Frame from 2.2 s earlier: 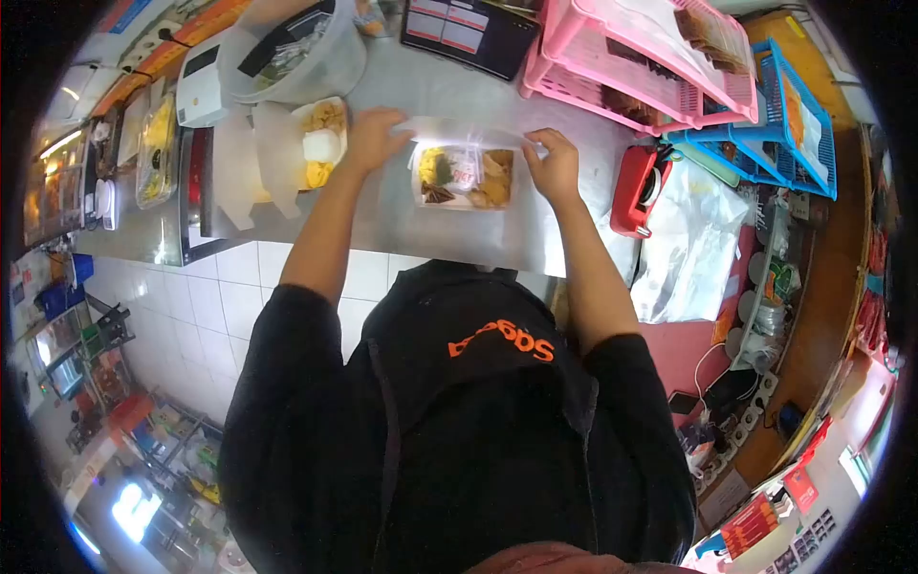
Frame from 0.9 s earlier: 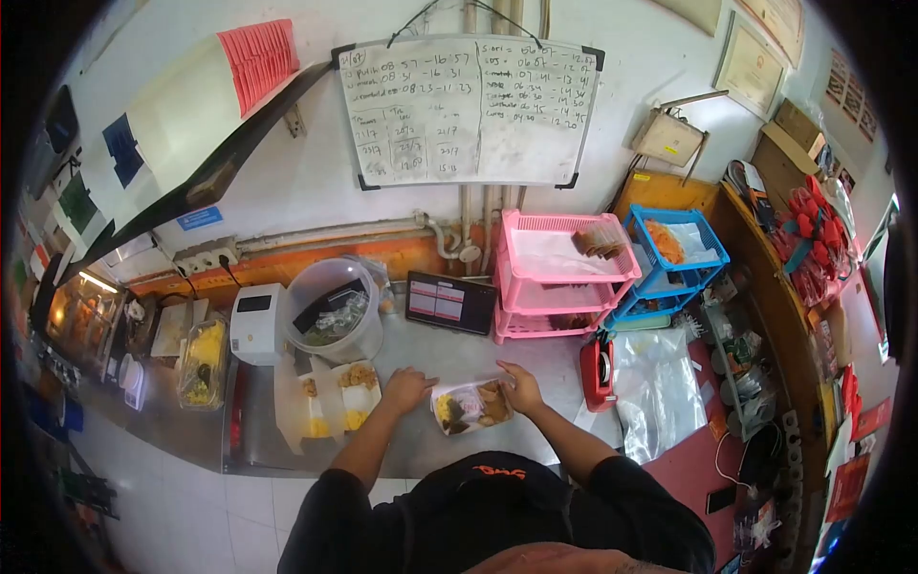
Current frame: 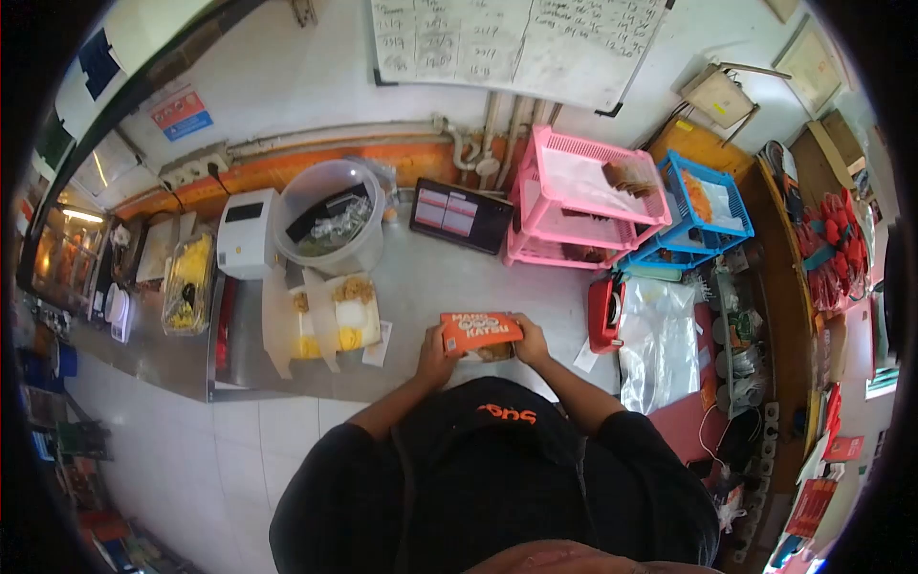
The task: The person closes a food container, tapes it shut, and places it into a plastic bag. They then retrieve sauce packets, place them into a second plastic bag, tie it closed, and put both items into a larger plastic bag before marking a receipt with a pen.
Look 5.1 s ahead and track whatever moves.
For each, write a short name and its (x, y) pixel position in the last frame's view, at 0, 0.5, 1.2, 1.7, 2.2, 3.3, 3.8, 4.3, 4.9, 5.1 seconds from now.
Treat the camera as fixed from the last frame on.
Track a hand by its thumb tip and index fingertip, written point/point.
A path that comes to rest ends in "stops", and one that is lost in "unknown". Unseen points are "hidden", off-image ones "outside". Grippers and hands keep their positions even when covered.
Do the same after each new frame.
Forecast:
orange Mang Katsu food box: (480, 336) (477, 340) (476, 336) (496, 332) (541, 331) (543, 325) (541, 329) (539, 330) (529, 339) (521, 339)
left hand: (461, 351)/(445, 325) (458, 357)/(444, 324) (456, 359)/(469, 323) (491, 358)/(498, 326) (542, 352)/(538, 324) (541, 354)/(532, 319) (539, 357)/(531, 322) (538, 359)/(529, 323) (512, 365)/(530, 330) (568, 356)/(576, 330)
right hand: (509, 330)/(508, 319) (492, 377)/(509, 322) (490, 364)/(484, 315) (523, 346)/(542, 310) (610, 330)/(610, 335) (545, 342)/(558, 346) (553, 346)/(550, 344) (538, 354)/(548, 353) (570, 379)/(574, 368) (602, 357)/(633, 343)

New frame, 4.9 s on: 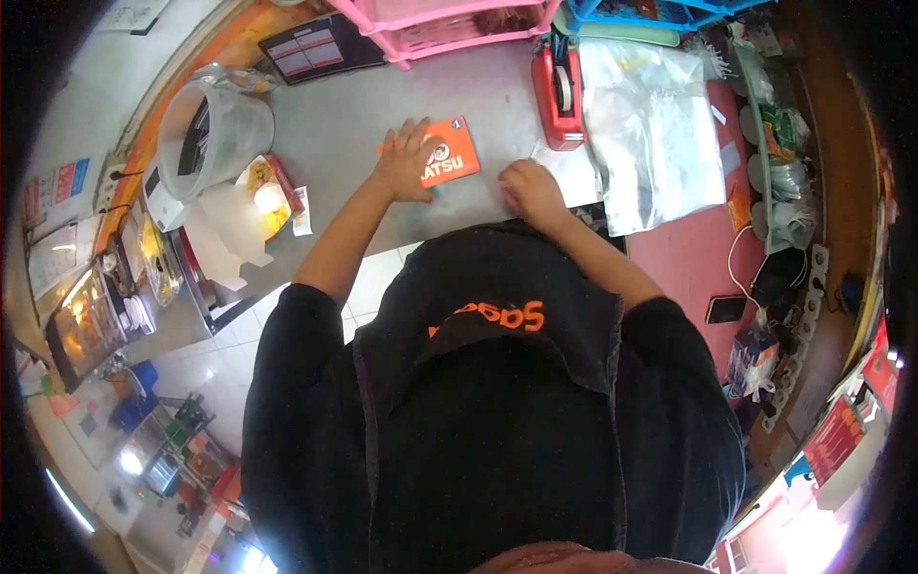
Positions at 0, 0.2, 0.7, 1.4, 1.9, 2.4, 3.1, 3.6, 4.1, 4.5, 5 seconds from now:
orange Mang Katsu food box: (435, 154) (423, 157) (423, 157) (423, 157) (423, 157) (423, 157) (460, 153) (482, 151) (471, 152) stops
clear plastic carrier bag: hidden hidden hidden hidden hidden hidden (658, 123) (686, 136) (745, 133) (753, 139) (828, 211)
white paper receipt: (546, 158) (546, 158) (537, 210) (422, 152) (434, 148) (438, 147) (451, 149) (451, 149) hidden hidden hidden
left hand: (427, 190)/(437, 140) (505, 161)/(509, 124) (519, 212)/(539, 199) (414, 186)/(408, 149) (415, 185)/(405, 139) (409, 197)/(399, 153) (437, 165)/(421, 146) (483, 160)/(473, 143) (609, 121)/(609, 99) (712, 168)/(757, 137) (719, 149)/(739, 78)
right hand: (504, 194)/(505, 179) (552, 157)/(593, 134) (555, 128)/(576, 109) (585, 149)/(586, 160) (431, 153)/(438, 151) (433, 186)/(423, 155) (668, 159)/(670, 156) (694, 159)/(692, 158) (769, 128)/(763, 124) (744, 146)/(740, 141) (865, 233)/(869, 220)

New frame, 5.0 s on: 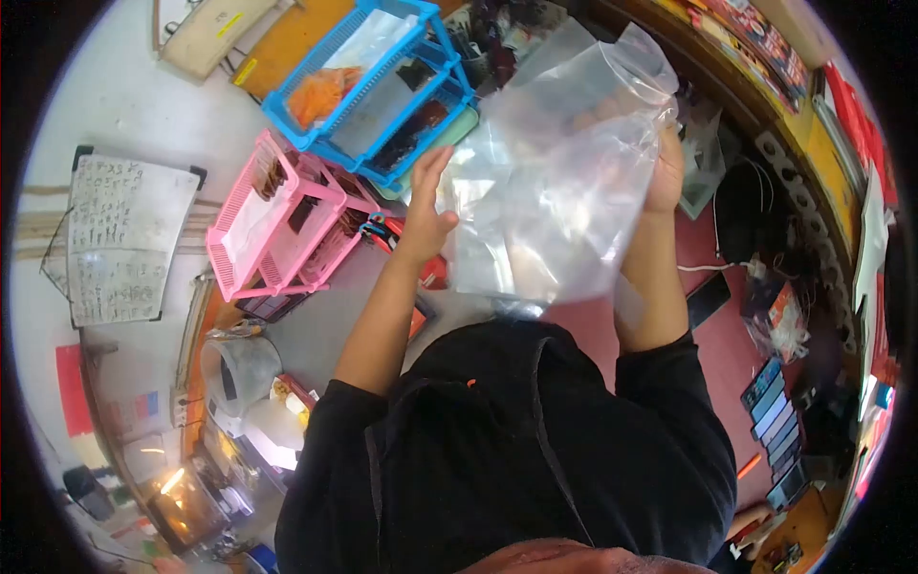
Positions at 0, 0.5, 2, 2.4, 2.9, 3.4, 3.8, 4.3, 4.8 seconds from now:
clear plastic carrier bag: (559, 179) (512, 173) (391, 290) (389, 295) (367, 318) (310, 341) (289, 375) (274, 402) (280, 383)
left hand: (479, 226)/(443, 150) (396, 229)/(429, 192) (343, 322)/(356, 325) (344, 348)/(359, 350) (319, 354)/(334, 355) (308, 362)/(313, 364) (300, 384)/(297, 395) (270, 400)/(278, 406) (288, 390)/(291, 384)
right hand: (659, 108)/(636, 90) (582, 79)/(586, 101) (446, 215)/(435, 192) (442, 231)/(435, 211) (415, 246)/(406, 229) (323, 334)/(319, 325) (285, 408)/(288, 392) (274, 400)/(283, 401) (288, 387)/(289, 384)

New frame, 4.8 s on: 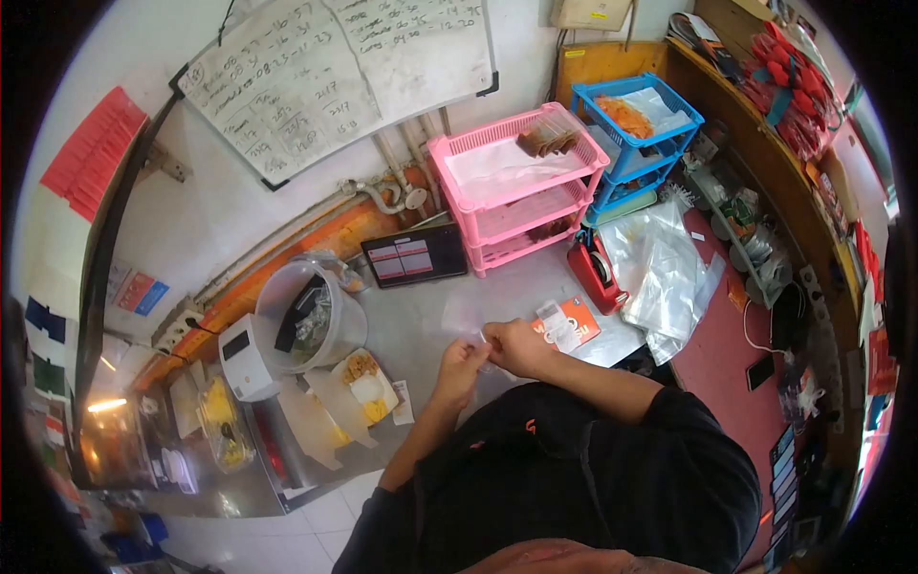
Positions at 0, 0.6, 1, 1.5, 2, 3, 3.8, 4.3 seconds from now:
clear plastic carrier bag: (476, 337) (461, 329) (453, 301) (467, 303) (495, 303) (554, 286) (630, 261) (645, 272)
left hand: (488, 348)/(489, 344) (418, 317)/(417, 323) (421, 321)/(411, 330) (433, 312)/(432, 324) (448, 309)/(443, 313) (521, 333)/(519, 327) (595, 306)/(582, 294) (597, 273)/(579, 266)
right hand: (492, 345)/(495, 341) (510, 324)/(505, 318) (508, 322)/(523, 318) (533, 344)/(553, 338) (571, 311)/(575, 315) (626, 255)/(623, 239) (656, 262)/(649, 255) (704, 287)/(697, 279)

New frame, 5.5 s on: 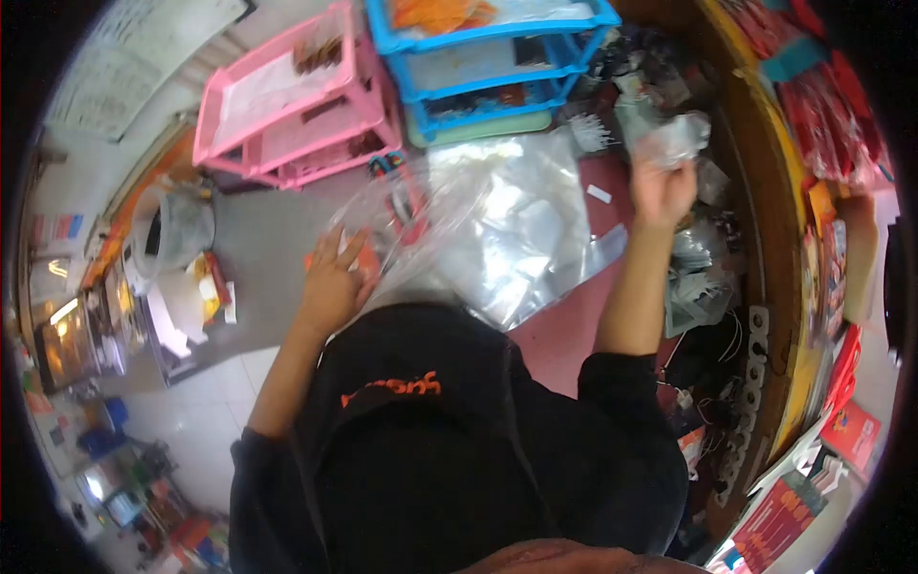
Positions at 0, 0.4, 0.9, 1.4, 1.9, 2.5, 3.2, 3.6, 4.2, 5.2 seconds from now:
orange Mang Katsu food box: (356, 264) (356, 264) (330, 265) (215, 307) (264, 294) (184, 319) (184, 319) (270, 292) (284, 308) (297, 261)
clear plastic carrier bag: (406, 222) (288, 258) (237, 288) (240, 314) (226, 306) (161, 327) (252, 299) (302, 300) (290, 300) (294, 223)
white paper receipt: hidden hidden hidden hidden (258, 295) (185, 319) hidden hidden hidden hidden
small clear plastic packet: (674, 141) (296, 265) hidden hidden hidden hidden hidden hidden hidden hidden
left hand: (375, 282)/(359, 284) (275, 305)/(260, 308) (238, 325)/(232, 313) (209, 329)/(212, 330) (166, 327)/(182, 323) (131, 348)/(145, 316) (250, 330)/(238, 314) (291, 301)/(281, 273) (264, 297)/(269, 267) (280, 338)/(248, 307)
right hand: (687, 150)/(679, 127) (337, 264)/(311, 245) (333, 290)/(300, 245) (223, 324)/(198, 286) (272, 294)/(256, 278) (184, 335)/(211, 343) (284, 294)/(286, 269) (291, 296)/(289, 289) (282, 309)/(275, 284) (289, 268)/(281, 229)

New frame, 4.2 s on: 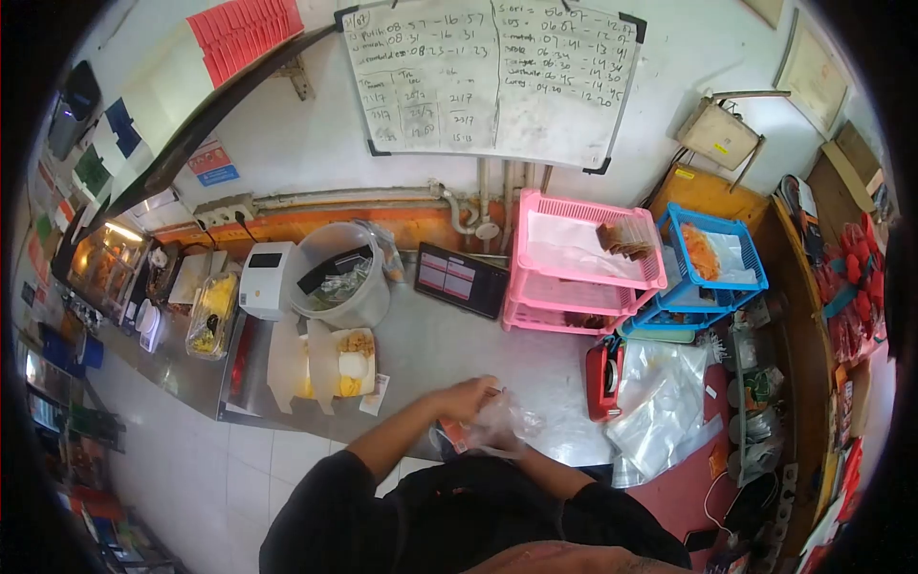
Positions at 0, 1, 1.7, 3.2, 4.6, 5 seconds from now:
orange Mang Katsu food box: (470, 428) (549, 394) (569, 412) (569, 412) (610, 407) (634, 489)
clear plastic carrier bag: (495, 423) (565, 365) (566, 399) (568, 432) (569, 456) (577, 514)
white paper receipt: hidden hidden hidden hidden (610, 398) (648, 476)
thin white zip tie: hidden hidden (690, 357) hidden (544, 476) (579, 512)
left hand: (483, 413)/(490, 387) (572, 452)/(572, 420) (559, 407)/(556, 395) (560, 421)/(566, 413) (513, 492)/(521, 479) (524, 530)/(543, 518)
right hand: (469, 427)/(468, 402) (551, 399)/(548, 364) (690, 367)/(690, 358) (557, 407)/(554, 396) (605, 475)/(623, 480) (583, 543)/(599, 542)

